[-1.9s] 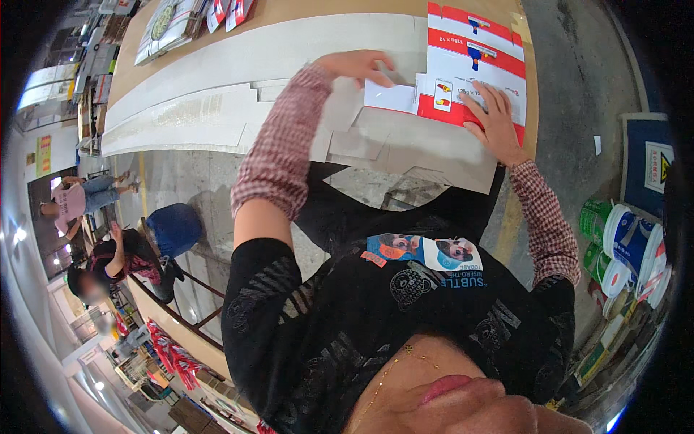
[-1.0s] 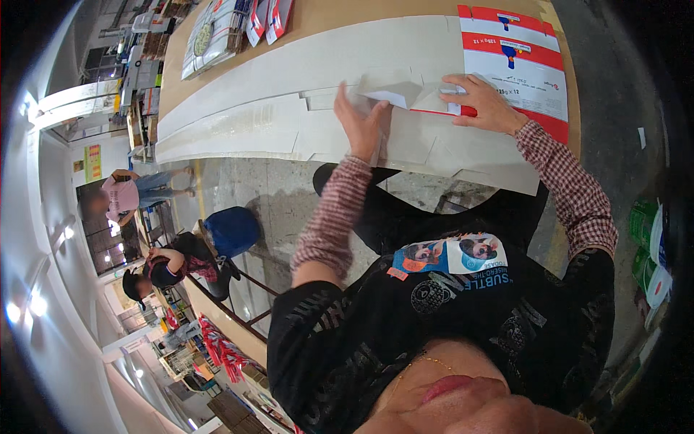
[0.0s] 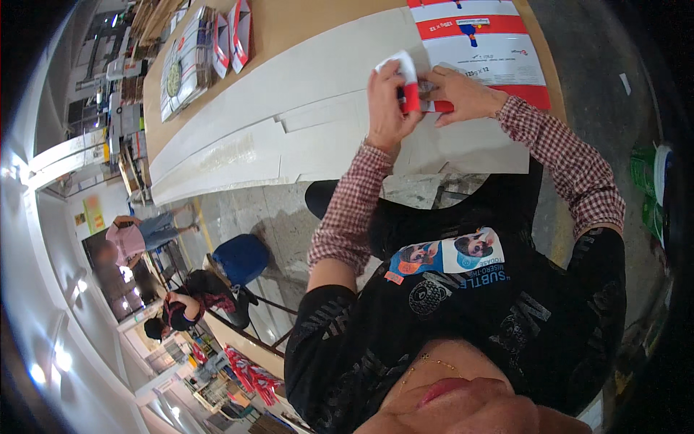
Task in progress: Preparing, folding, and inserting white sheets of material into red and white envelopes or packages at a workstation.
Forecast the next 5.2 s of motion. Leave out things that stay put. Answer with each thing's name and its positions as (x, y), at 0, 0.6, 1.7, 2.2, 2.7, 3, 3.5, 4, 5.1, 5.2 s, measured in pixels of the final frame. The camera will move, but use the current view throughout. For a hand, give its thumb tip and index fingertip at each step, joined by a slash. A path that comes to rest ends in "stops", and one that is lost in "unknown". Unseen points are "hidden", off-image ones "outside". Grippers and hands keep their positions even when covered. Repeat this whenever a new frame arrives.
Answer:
red and white printed carton: (475, 54) (472, 58) (479, 49) outside (256, 4) (249, 40) stops
red and white printed carton: hidden hidden hidden hidden hidden hidden (477, 83) (504, 75) (520, 60) (519, 59)
left hand: (411, 97)/(389, 72) (436, 112)/(413, 68) (439, 82)/(440, 64) (406, 70)/(386, 47) (467, 131)/(446, 97) (470, 126)/(447, 101) (460, 123)/(437, 92) (465, 123)/(471, 94) (482, 124)/(484, 96) (474, 123)/(477, 95)
right hand: (437, 120)/(422, 97) (457, 116)/(443, 79) (557, 84)/(556, 76) outside outside (281, 2)/outside (547, 165)/(515, 133) (591, 129)/(574, 116) (545, 115)/(553, 77) (545, 115)/(553, 77)

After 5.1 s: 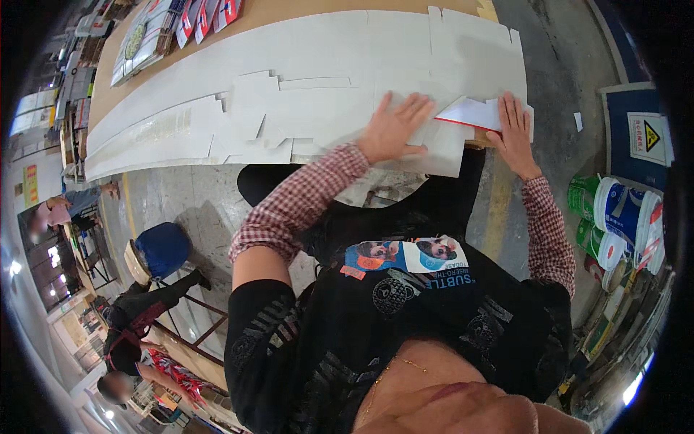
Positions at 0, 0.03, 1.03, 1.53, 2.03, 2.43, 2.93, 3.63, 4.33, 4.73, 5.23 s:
red and white printed carton: (472, 76) (472, 75) (472, 71) (442, 56) (465, 60) (431, 56) (431, 55) (435, 58) (422, 54) stops
left hand: (423, 128)/(430, 103) (415, 126)/(423, 101) (452, 152)/(455, 107) (436, 148)/(432, 97) (392, 100)/(393, 90) (353, 95)/(345, 88) (309, 115)/(314, 92) (300, 105)/(289, 107) (381, 112)/(369, 68) (382, 106)/(371, 68) (384, 81)/(384, 64)
right hand: (486, 129)/(501, 96) (486, 129)/(502, 96) (497, 131)/(520, 103) (462, 97)/(460, 66) (465, 93)/(472, 53) (434, 103)/(433, 80) (390, 111)/(378, 87) (389, 113)/(378, 88) (399, 111)/(383, 82) (400, 110)/(393, 69) (409, 110)/(404, 82)

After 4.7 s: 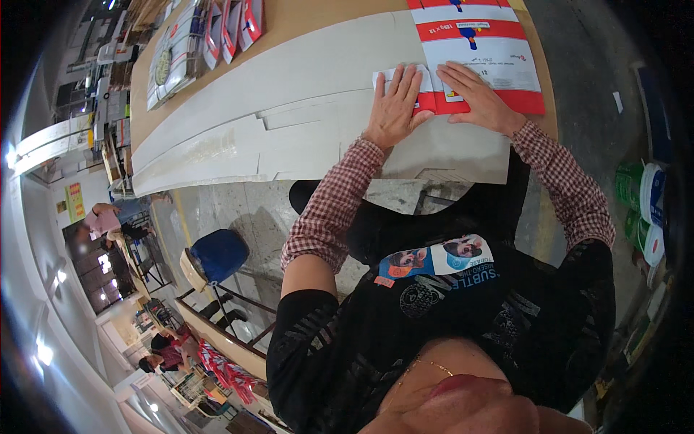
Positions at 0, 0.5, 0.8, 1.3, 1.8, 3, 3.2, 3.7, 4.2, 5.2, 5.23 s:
red and white printed carton: (473, 59) (473, 59) (474, 57) (478, 56) outside (266, 2) stops
red and white printed carton: hidden hidden hidden hidden hidden (461, 93) (464, 109) (534, 96) (499, 52) (526, 58) (538, 68)
left hand: (433, 114)/(417, 73) (431, 85)/(429, 66) (426, 85)/(434, 68) (433, 92)/(442, 73) (409, 88)/(396, 67) (416, 121)/(417, 108) (394, 112)/(397, 98) (501, 141)/(510, 124) (522, 98)/(517, 93) (516, 131)/(510, 96) (523, 141)/(518, 102)
right hand: (451, 116)/(440, 72) (460, 115)/(453, 85) (558, 93)/(551, 86) (562, 93)/(554, 90) outside (519, 175)/(485, 143) (530, 155)/(512, 138) (580, 141)/(577, 128) (558, 101)/(564, 82) (530, 105)/(525, 81) (531, 107)/(528, 83)

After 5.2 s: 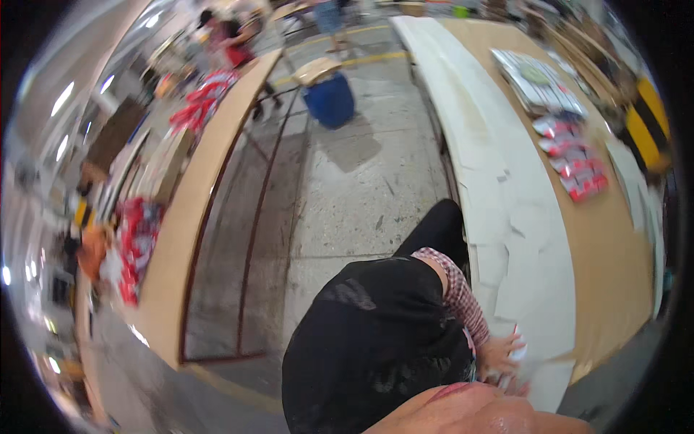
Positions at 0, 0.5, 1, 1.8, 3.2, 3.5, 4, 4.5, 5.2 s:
red and white printed carton: (539, 380) (534, 390) (560, 343) (566, 336) (543, 330) (543, 339) (554, 341) (547, 342) (553, 342)
left hand: (482, 382)/(512, 370) (475, 383)/(514, 377) (468, 371)/(509, 359) (519, 309)/(524, 306) (497, 225)/(502, 195) (504, 234)/(501, 229) (505, 311)/(540, 293) (504, 311)/(532, 296) (521, 297)/(537, 304)
right hand: (508, 382)/(525, 375) outside (519, 365)/(544, 354) (515, 351)/(542, 344) (501, 286)/(507, 280) (504, 294)/(511, 287) (507, 330)/(535, 315) (496, 329)/(525, 317) (523, 409)/(525, 404)

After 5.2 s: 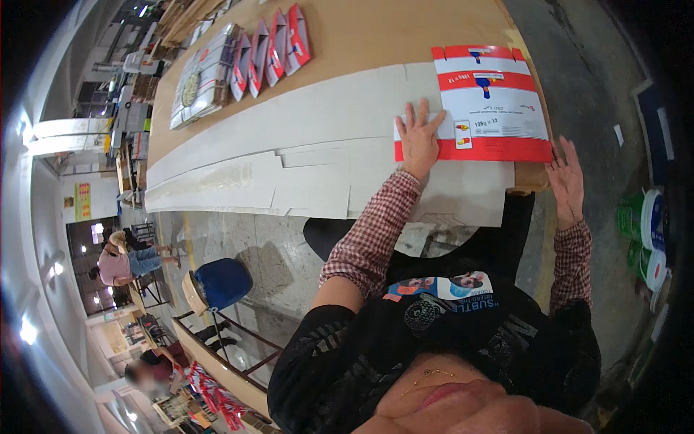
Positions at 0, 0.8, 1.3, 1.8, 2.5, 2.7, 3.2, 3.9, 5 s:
red and white printed carton: (488, 106) (371, 1) (303, 52) stops
red and white printed carton: hidden hidden (461, 147) (467, 145) (527, 123) (531, 126) (530, 126) (530, 125) (508, 105)
left hand: (428, 130)/(440, 109) (455, 152)/(433, 117) (440, 151)/(423, 124) (434, 142)/(429, 122) (497, 170)/(494, 161) (496, 186)/(506, 159) (462, 169)/(457, 159) (502, 207)/(506, 163) (429, 160)/(435, 151)
right hand: (562, 142)/(557, 133) outside (436, 119)/(413, 84) (531, 179)/(508, 173) (562, 164)/(569, 144) (525, 173)/(527, 142) (522, 179)/(523, 147) (552, 175)/(571, 152) (497, 151)/(490, 115)

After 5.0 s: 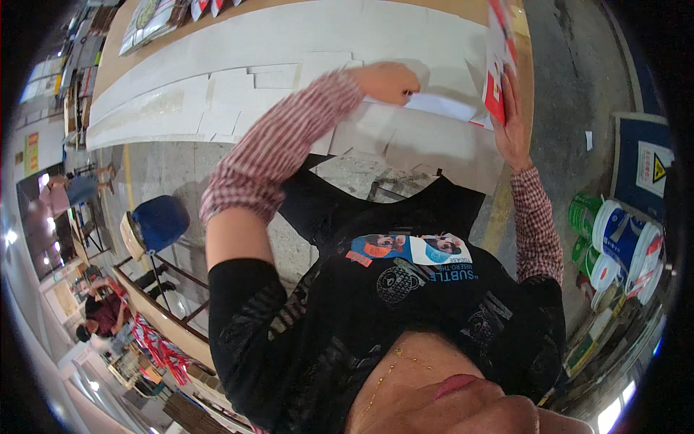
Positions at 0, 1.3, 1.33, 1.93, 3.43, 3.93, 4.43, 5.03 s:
red and white printed carton: (497, 71) (455, 69) (455, 71) (459, 69) (464, 71) (452, 46) outside outside
left hand: (398, 104)/(405, 96) (306, 92)/(281, 95) (310, 90)/(290, 90) (398, 119)/(392, 61) (388, 71)/(389, 42) (380, 63)/(375, 34) (352, 71)/(331, 50) (366, 70)/(337, 51)
right hand: (475, 110)/(476, 74) (397, 115)/(388, 91) (396, 114)/(388, 90) (419, 115)/(411, 78) (514, 110)/(518, 99) (500, 86)/(490, 74) outside (379, 17)/outside

